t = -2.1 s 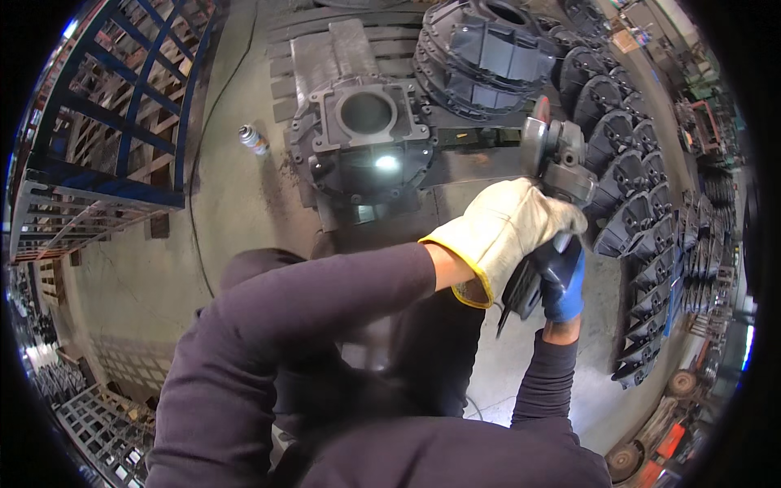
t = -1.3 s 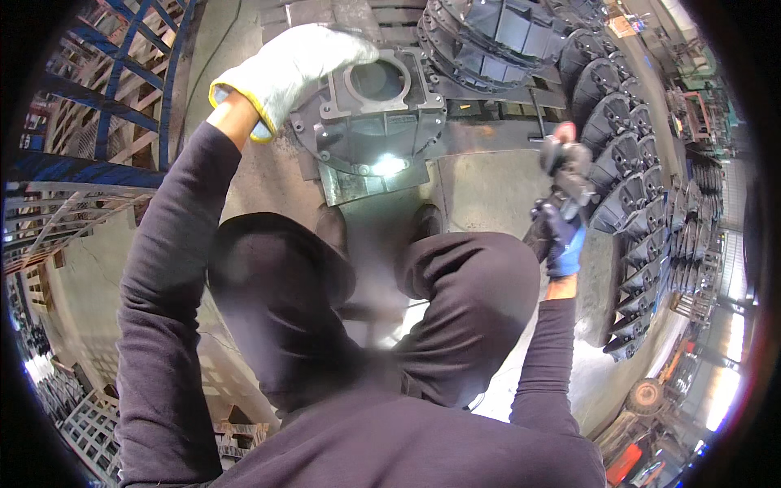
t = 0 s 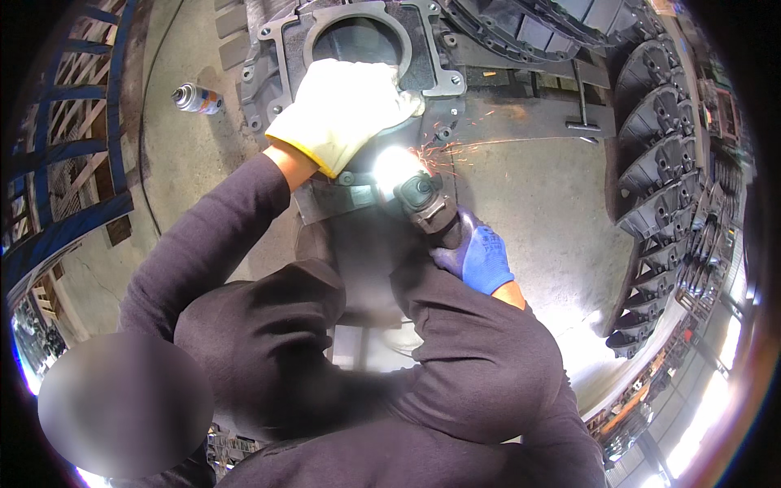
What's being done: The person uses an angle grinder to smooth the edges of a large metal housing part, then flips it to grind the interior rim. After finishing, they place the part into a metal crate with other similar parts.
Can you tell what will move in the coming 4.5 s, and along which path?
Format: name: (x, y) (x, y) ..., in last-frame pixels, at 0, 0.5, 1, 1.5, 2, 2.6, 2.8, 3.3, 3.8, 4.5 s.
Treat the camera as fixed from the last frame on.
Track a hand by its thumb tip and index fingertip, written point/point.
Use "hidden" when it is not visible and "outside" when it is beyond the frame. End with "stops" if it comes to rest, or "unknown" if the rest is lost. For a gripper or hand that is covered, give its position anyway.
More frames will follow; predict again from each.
angle grinder: (428, 205) (451, 209) (438, 202) (427, 200) (423, 197) (426, 198) (425, 197) (423, 196) (432, 199) (426, 195)
large gray metal housing: (354, 79) (345, 76) (339, 78) stops
left hand: (412, 106)/(380, 86) (390, 112)/(360, 79) (364, 95)/(403, 80) (378, 111)/(396, 91) (367, 107)/(399, 91) (391, 109)/(351, 90) (368, 108)/(381, 82) (356, 108)/(404, 87) (362, 106)/(406, 89) (367, 110)/(383, 86)

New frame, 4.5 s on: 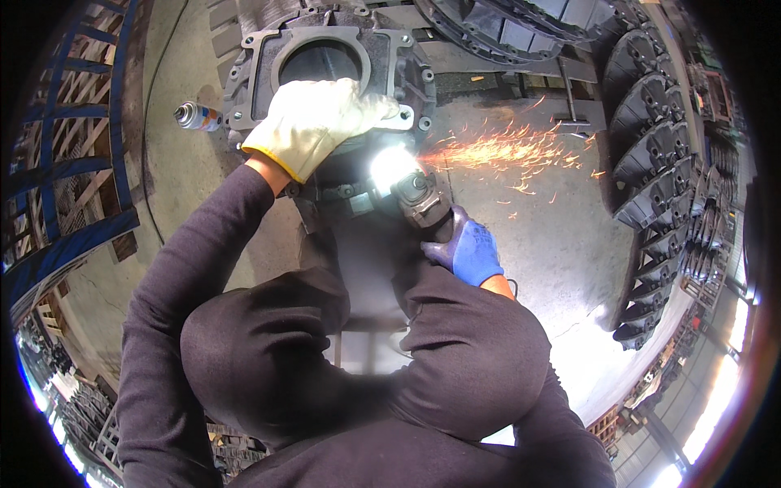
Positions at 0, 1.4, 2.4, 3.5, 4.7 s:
left hand: (360, 121)/(374, 97) (376, 118)/(353, 101) (392, 116)/(346, 108) (382, 115)/(349, 104) (382, 113)/(347, 104)

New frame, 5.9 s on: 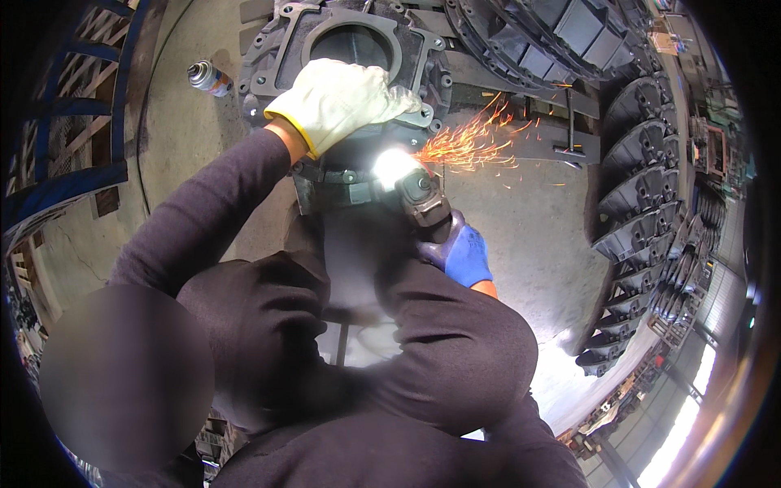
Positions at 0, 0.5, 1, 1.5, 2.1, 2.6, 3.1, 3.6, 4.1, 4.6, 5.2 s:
angle grinder: (426, 201) (424, 200) (431, 210) (417, 201) (422, 205) (416, 200) (431, 210) (425, 208) (419, 205) (422, 202) (435, 214)

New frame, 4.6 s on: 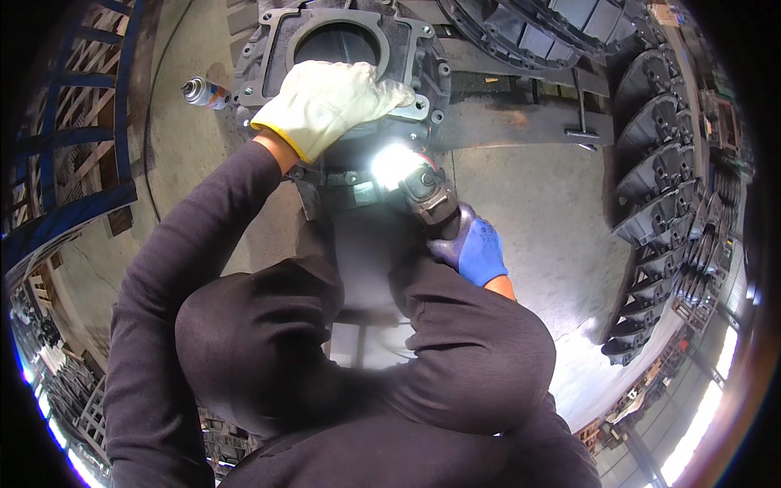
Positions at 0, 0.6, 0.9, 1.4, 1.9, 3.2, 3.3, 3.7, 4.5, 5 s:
angle grinder: (432, 198) (447, 209) (422, 204) (420, 200) (433, 208) (449, 207) (449, 208) (452, 211) (431, 209) (432, 209)
left hand: (409, 96)/(359, 91) (395, 98)/(350, 91) (386, 100)/(346, 90) (393, 101)/(349, 87) (394, 100)/(348, 89) (363, 107)/(404, 89) (371, 125)/(358, 98) (396, 100)/(379, 88) (393, 101)/(364, 90) (370, 120)/(363, 99)
right hand: (430, 242)/(456, 206) (439, 248)/(455, 219) (427, 251)/(447, 208) (426, 247)/(448, 204) (437, 252)/(454, 217) (442, 252)/(460, 219) (440, 253)/(460, 219) (442, 255)/(460, 223) (434, 255)/(452, 212) (434, 257)/(450, 216)

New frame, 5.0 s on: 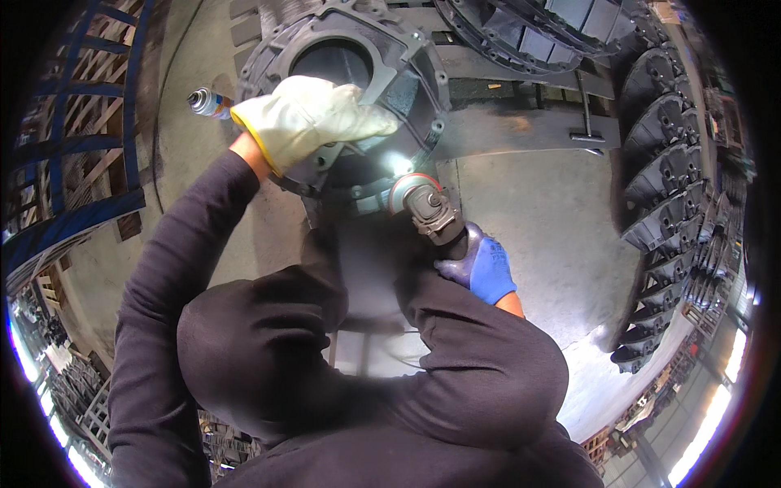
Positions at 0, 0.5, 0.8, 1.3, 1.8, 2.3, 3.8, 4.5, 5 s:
angle grinder: (436, 217) (434, 218) (418, 222) (411, 219) (422, 216) (434, 220) (434, 223) (420, 220) (421, 219)
left hand: (370, 129)/(363, 108) (391, 107)/(361, 94) (389, 102)/(367, 92) (396, 101)/(364, 98) (391, 101)/(368, 93) (379, 119)/(344, 105) (379, 133)/(359, 112) (386, 119)/(365, 97) (372, 107)/(364, 92)

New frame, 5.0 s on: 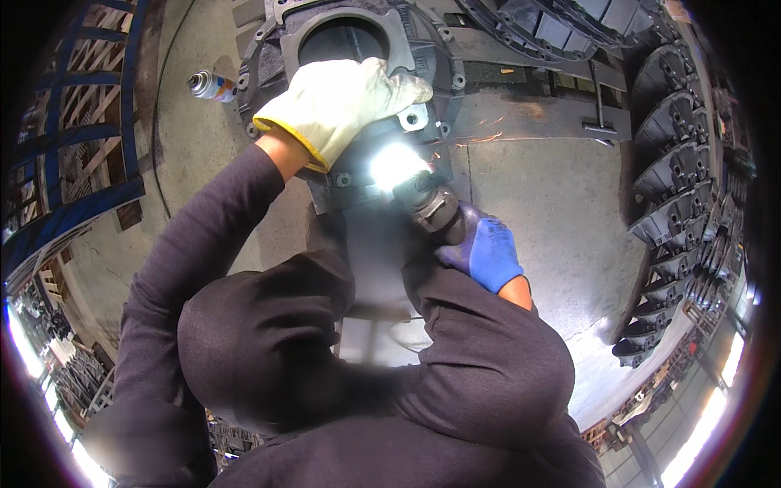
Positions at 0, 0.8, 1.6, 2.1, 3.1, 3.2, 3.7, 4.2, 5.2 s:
angle grinder: (431, 204) (451, 204) (433, 207) (437, 207) (434, 207) (436, 206) (447, 208) (431, 209) (454, 211)
left hand: (383, 88)/(373, 73) (395, 109)/(390, 82) (401, 117)/(354, 97) (403, 118)/(356, 99) (401, 118)/(360, 96) (400, 117)/(357, 99) (383, 113)/(356, 89) (372, 105)/(367, 84) (417, 105)/(376, 78)
right hand: (438, 249)/(455, 207) (449, 251)/(471, 211) (444, 254)/(459, 208) (450, 256)/(464, 210) (447, 255)/(460, 208) (447, 253)/(460, 207) (449, 253)/(466, 209) (449, 255)/(455, 212) (456, 254)/(468, 222)

